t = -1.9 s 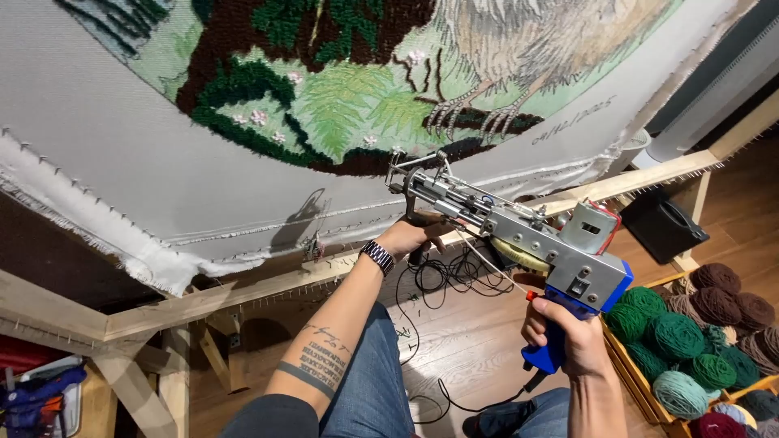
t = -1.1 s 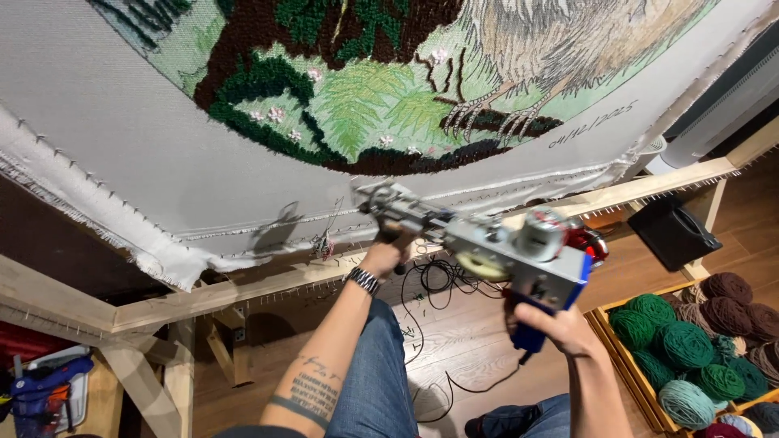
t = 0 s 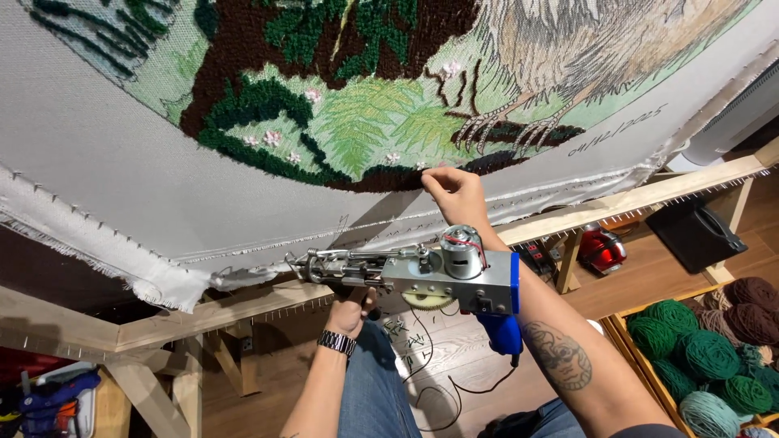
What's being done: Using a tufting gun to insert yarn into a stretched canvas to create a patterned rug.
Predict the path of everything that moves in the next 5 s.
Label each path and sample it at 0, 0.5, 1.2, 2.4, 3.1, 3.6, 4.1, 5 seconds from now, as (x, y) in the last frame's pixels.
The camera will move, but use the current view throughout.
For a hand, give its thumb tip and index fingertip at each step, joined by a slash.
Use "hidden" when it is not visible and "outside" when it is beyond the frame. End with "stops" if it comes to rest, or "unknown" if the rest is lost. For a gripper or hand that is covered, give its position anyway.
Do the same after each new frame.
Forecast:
silver and blue tufting gun: (432, 279) (433, 291) (436, 289) (438, 296) (498, 249) (579, 269) (622, 288) (570, 256)
white yarn strand: hidden hidden hidden hidden (475, 300) (508, 314) (523, 324) (500, 293)
left hand: (364, 288)/(366, 297) (365, 294)/(363, 290) (372, 287)/(373, 286) (370, 293)/(375, 286) (412, 259)/(412, 269) (479, 267)/(475, 258) (534, 276)/(524, 273) (477, 229)/(473, 230)
right hand: (424, 177)/(423, 171) (412, 166)/(417, 167) (426, 183)/(428, 171) (436, 175)/(427, 147) (553, 338)/(527, 292) (585, 323)/(593, 336) (621, 344)/(633, 359) (567, 316)/(573, 328)

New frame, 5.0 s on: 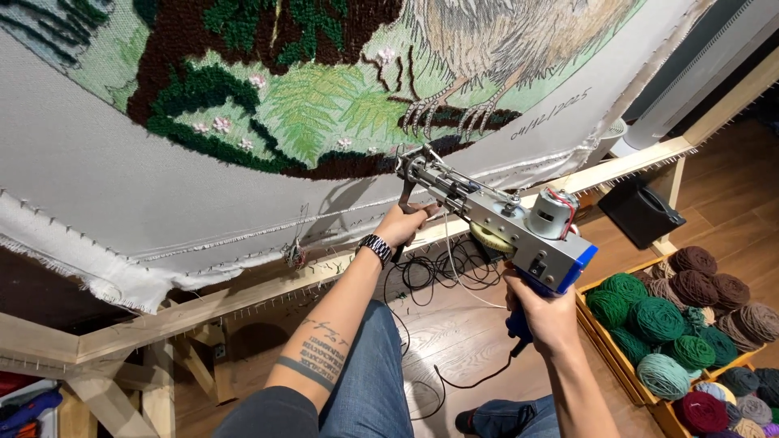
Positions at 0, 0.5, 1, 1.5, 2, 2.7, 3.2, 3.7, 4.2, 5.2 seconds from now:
silver and blue tufting gun: (511, 225) (495, 211) (442, 218) (448, 201) (455, 202) (530, 221) (543, 230) (560, 237) (539, 233) (527, 226)
white yarn strand: (453, 265) (446, 251) (449, 254) (453, 257) (438, 257) (446, 247) (450, 255) (461, 257) (450, 256) (437, 262)
left hand: (432, 211)/(430, 214) (423, 198)/(419, 205) (400, 185)/(393, 204) (394, 180)/(385, 201) (398, 185)/(390, 203) (452, 204)/(454, 208) (434, 216)/(445, 203) (400, 147)/(401, 150) (414, 230)/(426, 205) (450, 236)/(447, 230)
right hand: (506, 274)/(511, 283) (488, 254)/(492, 260) (476, 256)/(477, 223) (477, 248)/(490, 249) (476, 243)/(485, 239) (530, 277)/(535, 294) (544, 283)/(553, 292) (557, 288)/(570, 293) (537, 288)/(542, 291) (527, 283)/(526, 278)

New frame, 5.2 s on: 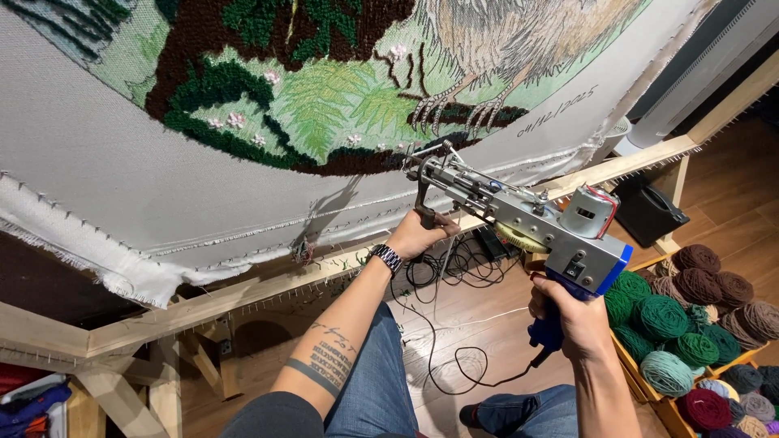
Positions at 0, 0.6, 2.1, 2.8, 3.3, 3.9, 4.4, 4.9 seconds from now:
silver and blue tufting gun: (536, 223) (524, 221) (480, 196) (518, 213) (517, 221) (509, 220) (488, 205) (468, 203)
white yarn strand: (446, 258) (439, 258) (423, 244) (454, 250) (442, 255) (432, 262) (432, 253) (422, 228)
left hand: (458, 233)/(455, 227) (454, 230)/(446, 225) (416, 183)/(412, 179) (460, 200)/(455, 200) (448, 219)/(447, 220) (432, 225)/(426, 229) (424, 206)/(417, 206) (388, 178)/(379, 195)
right hand: (536, 279)/(535, 274) (521, 275)/(526, 270) (462, 236)/(458, 234) (507, 261)/(510, 257) (506, 277)/(502, 266) (497, 274)/(491, 261) (473, 250)/(470, 241) (444, 236)/(441, 233)

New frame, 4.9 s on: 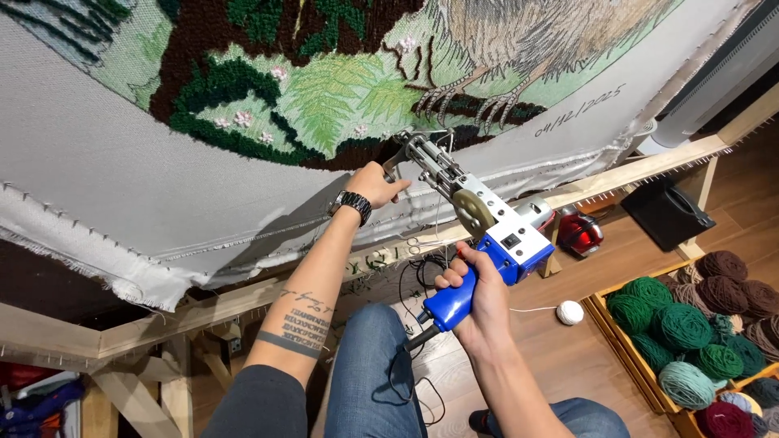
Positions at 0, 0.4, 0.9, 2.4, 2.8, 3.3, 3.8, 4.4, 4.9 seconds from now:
silver and blue tufting gun: (487, 213) (495, 208) (540, 232) (540, 233) (522, 230) (503, 216) (488, 207) (530, 219) (546, 235)
white yarn strand: (437, 237) (440, 243) (469, 266) (475, 270) (463, 265) (459, 259) (463, 248) (487, 261) (490, 272)
left hand: (402, 182)/(391, 200) (414, 183)/(404, 203) (471, 214)/(469, 214) (478, 225)/(478, 221) (463, 220)/(456, 212) (448, 202)/(447, 201) (442, 191)/(439, 185) (470, 203)/(467, 200) (475, 226)/(475, 227)
right hand: (461, 249)/(458, 245) (472, 247)/(467, 239) (522, 286)/(513, 271) (536, 298)/(531, 293) (516, 293)/(515, 296) (498, 267)/(501, 281) (494, 254)/(499, 262) (535, 273)/(540, 292) (544, 293)/(550, 315)

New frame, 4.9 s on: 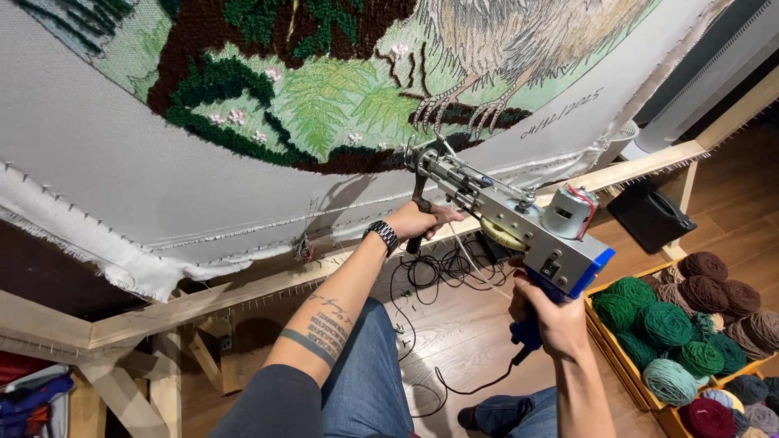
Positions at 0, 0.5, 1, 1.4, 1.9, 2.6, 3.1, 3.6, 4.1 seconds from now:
silver and blue tufting gun: (521, 223) (505, 226) (495, 221) (478, 207) (474, 196) (530, 222) (549, 229) (560, 241) (552, 246)
white yarn strand: (470, 258) (453, 264) (451, 259) (443, 209) (433, 195) (500, 240) (518, 253) (511, 265) (516, 265)
left hand: (457, 216)/(458, 219) (432, 223)/(434, 223) (422, 224)/(424, 224) (411, 205)/(406, 207) (408, 192)/(392, 197) (466, 205)/(466, 208) (473, 217)/(470, 199) (398, 140)/(394, 174) (398, 147)/(395, 170)
right hand: (517, 275)/(522, 294) (493, 278)/(488, 269) (483, 270)/(476, 260) (455, 253)/(451, 244) (444, 239)/(443, 234) (521, 275)/(510, 262) (544, 287)/(542, 283) (553, 299)/(554, 300) (549, 304)/(547, 305)

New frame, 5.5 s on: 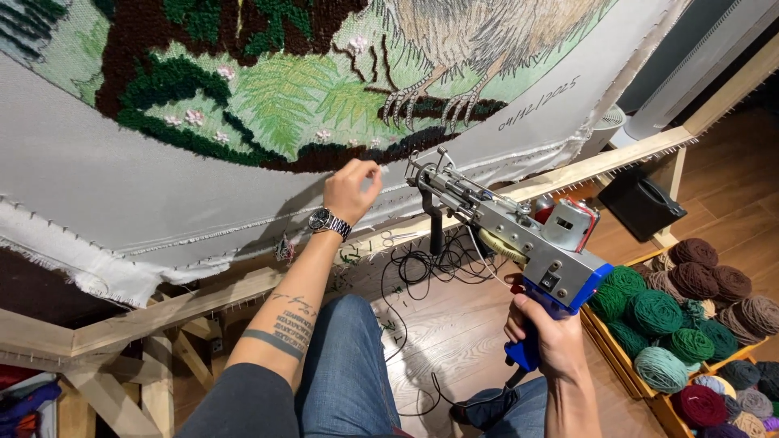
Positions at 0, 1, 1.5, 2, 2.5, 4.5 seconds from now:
silver and blue tufting gun: (521, 238) (523, 237) (526, 233) (538, 240) (560, 247) (340, 296)
white yarn strand: (480, 255) (495, 258) (504, 265) (511, 270) (511, 272) (551, 138)
left hand: (380, 173)/(382, 173) (368, 142)/(368, 144) (413, 222)/(416, 195) (471, 228)/(445, 224) (486, 231)/(467, 238) (295, 288)/(288, 289)
right hand: (515, 299)/(518, 302) (518, 302)/(510, 295) (520, 298)/(513, 291) (547, 308)/(537, 293) (564, 317)/(558, 304) (539, 36)/(538, 38)

